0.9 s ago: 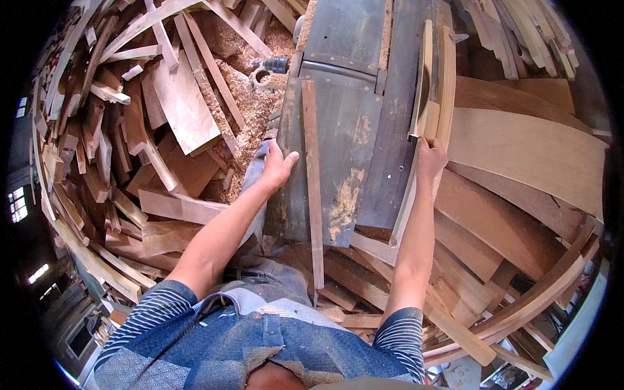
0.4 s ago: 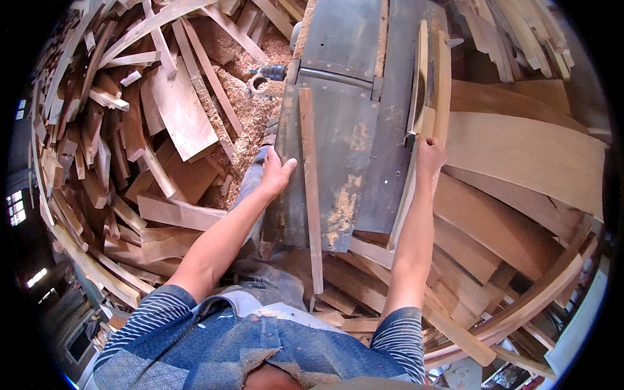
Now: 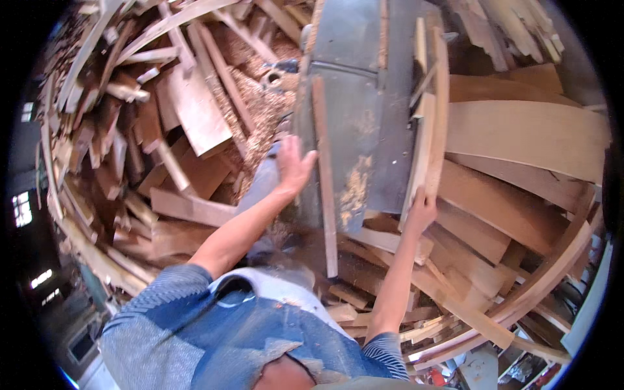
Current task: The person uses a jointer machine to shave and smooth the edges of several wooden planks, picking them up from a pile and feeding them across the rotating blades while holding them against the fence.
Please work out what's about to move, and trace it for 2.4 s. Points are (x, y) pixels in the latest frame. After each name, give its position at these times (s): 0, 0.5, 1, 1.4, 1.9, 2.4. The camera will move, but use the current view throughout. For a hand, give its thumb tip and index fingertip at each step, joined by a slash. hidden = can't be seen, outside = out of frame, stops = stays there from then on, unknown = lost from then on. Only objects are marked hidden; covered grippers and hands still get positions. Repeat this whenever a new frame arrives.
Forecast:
long narrow wooden plank: (326, 175) (327, 178) (380, 227) (392, 214) (396, 202) (399, 201)
left hand: (315, 155)/(295, 137) (334, 167)/(322, 154) (385, 225)/(388, 213) (399, 205)/(396, 195) (402, 192)/(401, 185) (405, 182)/(404, 174)
right hand: (420, 189)/(414, 198) (329, 267)/(327, 262) (352, 306)/(347, 304) (369, 294)/(364, 293) (373, 285)/(364, 289) (377, 278)/(368, 283)

